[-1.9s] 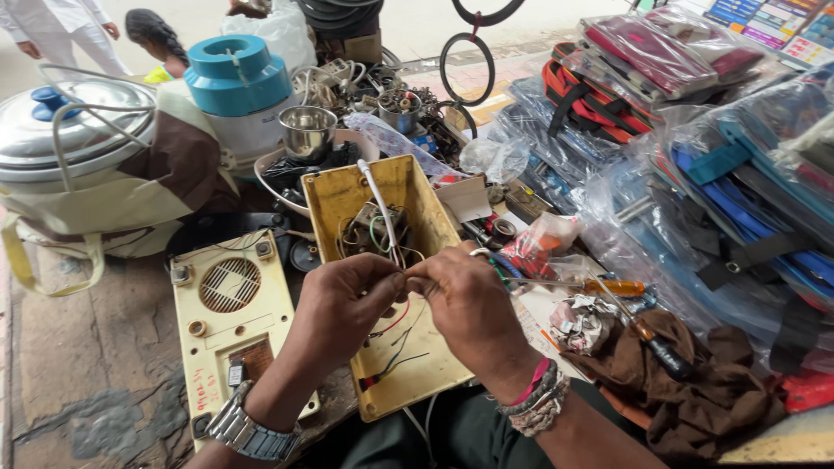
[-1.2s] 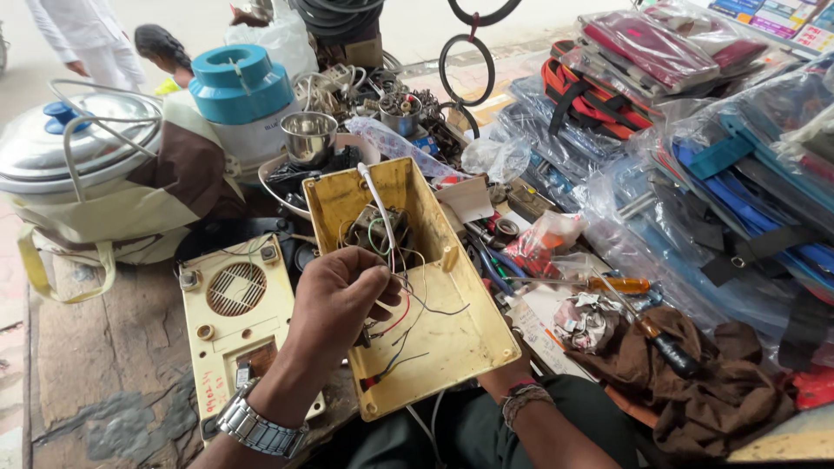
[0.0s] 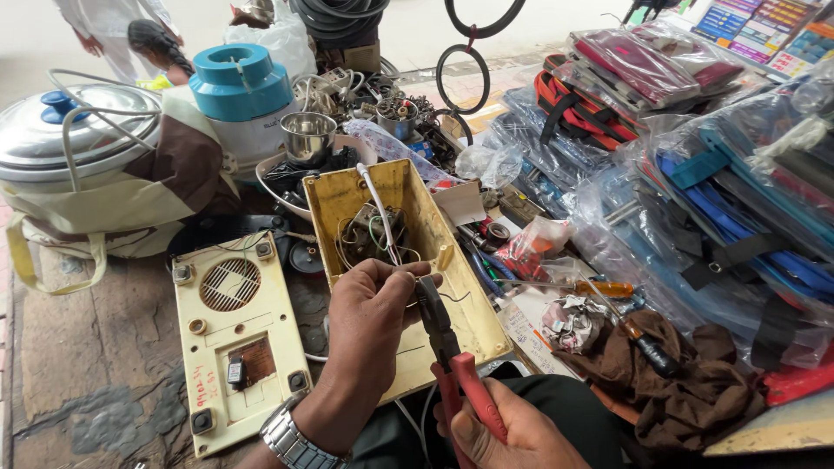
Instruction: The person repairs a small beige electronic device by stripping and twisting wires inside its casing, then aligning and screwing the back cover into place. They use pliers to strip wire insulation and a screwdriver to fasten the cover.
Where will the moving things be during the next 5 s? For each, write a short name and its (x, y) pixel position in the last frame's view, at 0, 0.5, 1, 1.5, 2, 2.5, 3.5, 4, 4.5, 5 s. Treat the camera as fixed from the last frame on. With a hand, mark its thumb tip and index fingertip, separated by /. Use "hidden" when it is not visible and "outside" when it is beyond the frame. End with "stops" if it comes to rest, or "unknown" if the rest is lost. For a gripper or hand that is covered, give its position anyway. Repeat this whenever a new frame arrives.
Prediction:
red-handled pliers: (451, 365) (452, 363) (452, 367) (631, 349) (616, 341) stops
left hand: (408, 272)/(416, 277) (409, 274)/(414, 280) (412, 279)/(414, 285) (398, 304)/(393, 297) (396, 313)/(390, 307) (341, 323)/(334, 298) (343, 318)/(336, 291) (342, 322)/(340, 294) (345, 322)/(339, 292) (351, 319)/(344, 290)
right hand: (460, 403)/(440, 384) (452, 415)/(448, 379) (459, 404)/(432, 390) (612, 384)/(638, 351) (410, 318)/(405, 294) (386, 312)/(391, 309) (380, 314)/(394, 318) (373, 317)/(389, 322) (377, 320)/(390, 330) (386, 323)/(391, 312)

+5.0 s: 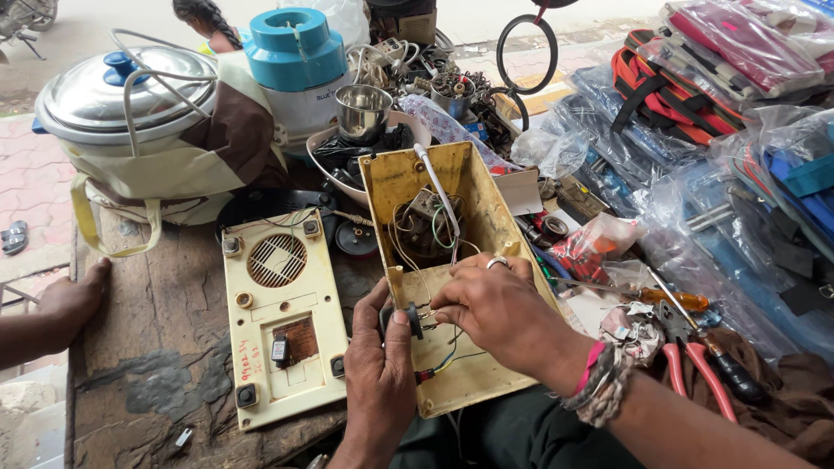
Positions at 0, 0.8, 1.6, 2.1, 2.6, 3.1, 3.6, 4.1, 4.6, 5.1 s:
yellowed beige device casing: (452, 274) (444, 281) (453, 295) (454, 302) (451, 306) (455, 307) (456, 327) (454, 313) (459, 304) (455, 298)
left hand: (398, 313)/(390, 281) (391, 317)/(386, 288) (410, 371)/(387, 320) (411, 381)/(393, 330) (406, 375)/(391, 328) (410, 379)/(397, 331) (400, 376)/(390, 332) (397, 365)/(385, 320) stops
right hand: (435, 321)/(439, 308) (438, 333)/(429, 324) (449, 349)/(455, 336) (446, 375)/(442, 387) (437, 374)/(450, 384) (434, 386)/(444, 398) (548, 418)/(558, 380) (520, 394)/(533, 358) (437, 374)/(441, 354) (436, 358)/(433, 366)

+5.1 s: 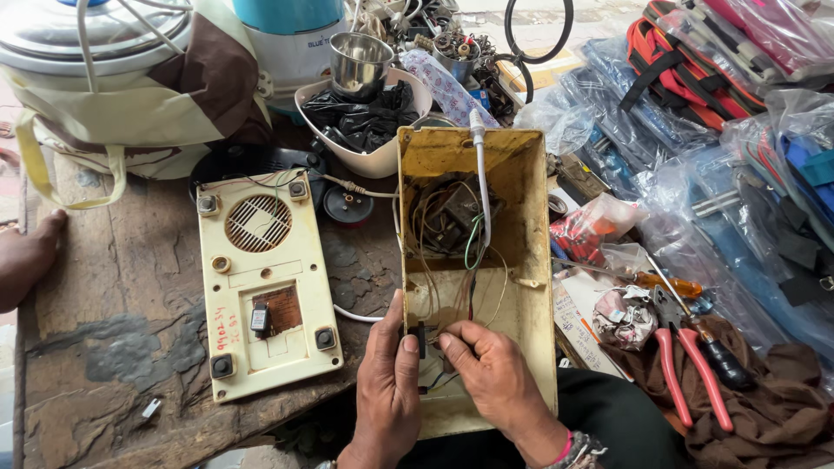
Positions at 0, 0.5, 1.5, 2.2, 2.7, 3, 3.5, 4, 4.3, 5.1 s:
red-handled pliers: (682, 348) (682, 348) (682, 348) (682, 348) (682, 348) (682, 348) (680, 335) (672, 340) (670, 336) (537, 411)
thin dark gray wire: (492, 357) (492, 357) (492, 357) (492, 357) (497, 321) (525, 321) (547, 340) (569, 347) (572, 356) (580, 352)
left hand: (409, 340)/(400, 295) (409, 342)/(399, 295) (434, 351)/(443, 341) (444, 359)/(441, 356) (372, 359)/(368, 333) (463, 381)/(478, 356) (505, 351)/(507, 327) (533, 356)/(535, 346) (532, 359)/(532, 349) (539, 358)/(536, 352)
right hand: (443, 338)/(438, 346) (441, 338)/(439, 338) (574, 412)/(572, 393) (547, 402)/(585, 347) (506, 363)/(494, 337) (530, 375)/(534, 351) (654, 376)/(691, 345) (659, 369)/(691, 355) (645, 370)/(674, 346) (530, 423)/(522, 415)

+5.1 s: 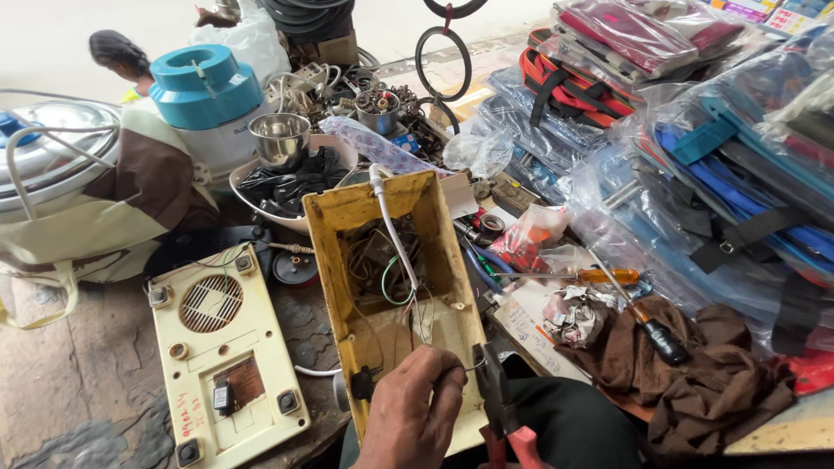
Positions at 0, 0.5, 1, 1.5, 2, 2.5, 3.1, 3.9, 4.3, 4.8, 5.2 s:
red-handled pliers: (504, 425) (502, 421) (504, 409) (504, 408) (639, 347) (621, 360) stops
thin dark gray wire: (468, 369) (472, 386) (475, 371) (475, 360) (478, 374) (482, 387) (483, 389) (463, 374) stops
left hand: (456, 379)/(454, 373) (479, 397)/(474, 381) (472, 385)/(471, 372) (470, 367)/(473, 364) (469, 384)/(470, 373) (471, 397)/(474, 384) (469, 400)/(473, 388) (452, 384)/(450, 374) (455, 387)/(453, 374) (447, 376)/(452, 363) (455, 377)/(457, 368)
right hand: (501, 438)/(494, 431) (487, 434)/(484, 427) (509, 453)/(509, 446) (502, 439)/(491, 429) (633, 387)/(656, 358) (516, 397)/(504, 365) (502, 373)/(500, 345) (505, 395)/(507, 365) (481, 374)/(484, 360) (485, 384)/(472, 360) (478, 377)/(477, 361)

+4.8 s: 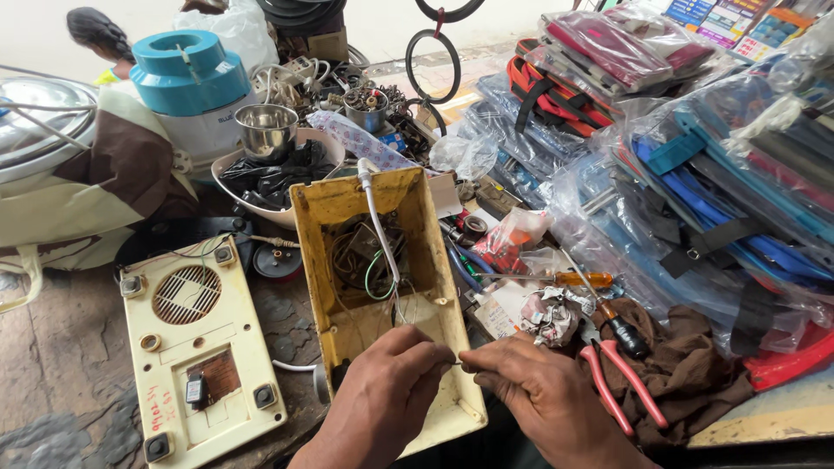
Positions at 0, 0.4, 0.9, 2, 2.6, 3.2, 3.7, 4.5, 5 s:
thin dark gray wire: (456, 362) (461, 362) (459, 361) (461, 336) (455, 335) (421, 335) (423, 331) (426, 333) (422, 353)
left hand: (445, 368)/(450, 357) (453, 370)/(454, 361) (448, 367)/(451, 360) (209, 403)/(209, 391) (216, 403)/(217, 395) (308, 380)/(310, 380) (397, 378)/(397, 359) (410, 383)/(408, 357) (395, 388)/(394, 366)
right hand: (481, 378)/(469, 354) (474, 371)/(473, 356) (470, 381)/(465, 335) (509, 373)/(508, 356) (503, 371)/(501, 355) (440, 351)/(443, 330) (428, 379)/(420, 362) (424, 383)/(420, 367) (592, 399)/(607, 372)

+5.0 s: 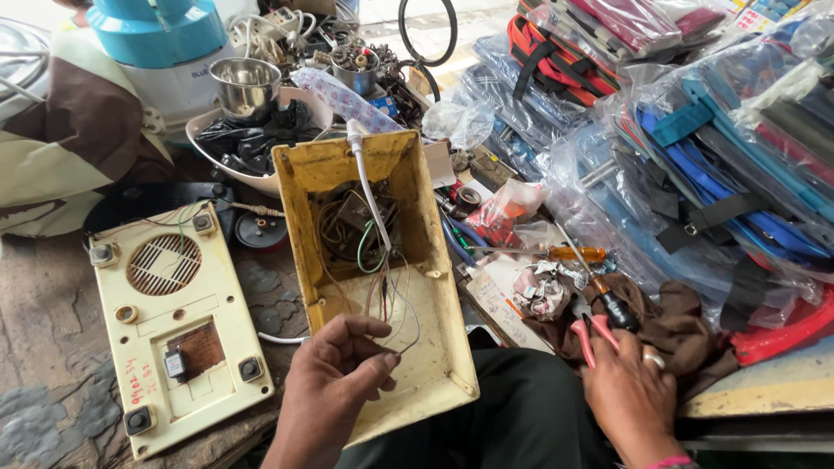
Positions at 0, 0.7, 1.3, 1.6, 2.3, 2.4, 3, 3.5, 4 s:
red-handled pliers: (592, 328) (501, 440) (448, 437) (454, 435) (471, 463) (543, 429) (596, 300) stops
thin dark gray wire: (416, 326) (420, 339) (416, 335) (420, 333) (412, 332) (408, 330) (412, 324) (417, 316) (420, 306)
left hand: (388, 360)/(387, 338) (408, 384)/(400, 366) (401, 381)/(386, 374) (405, 385)/(395, 374) (392, 377)/(385, 370) (392, 375)/(385, 371) (399, 375)/(390, 360) (350, 356)/(343, 347) (320, 348)/(312, 343)
right hand: (582, 372)/(597, 346) (567, 457)/(552, 453) (464, 443)/(467, 438) (459, 441)/(467, 425) (486, 462)/(490, 414) (533, 432)/(547, 381) (531, 335)/(528, 307) (478, 330)/(473, 317) (464, 323)/(465, 311)

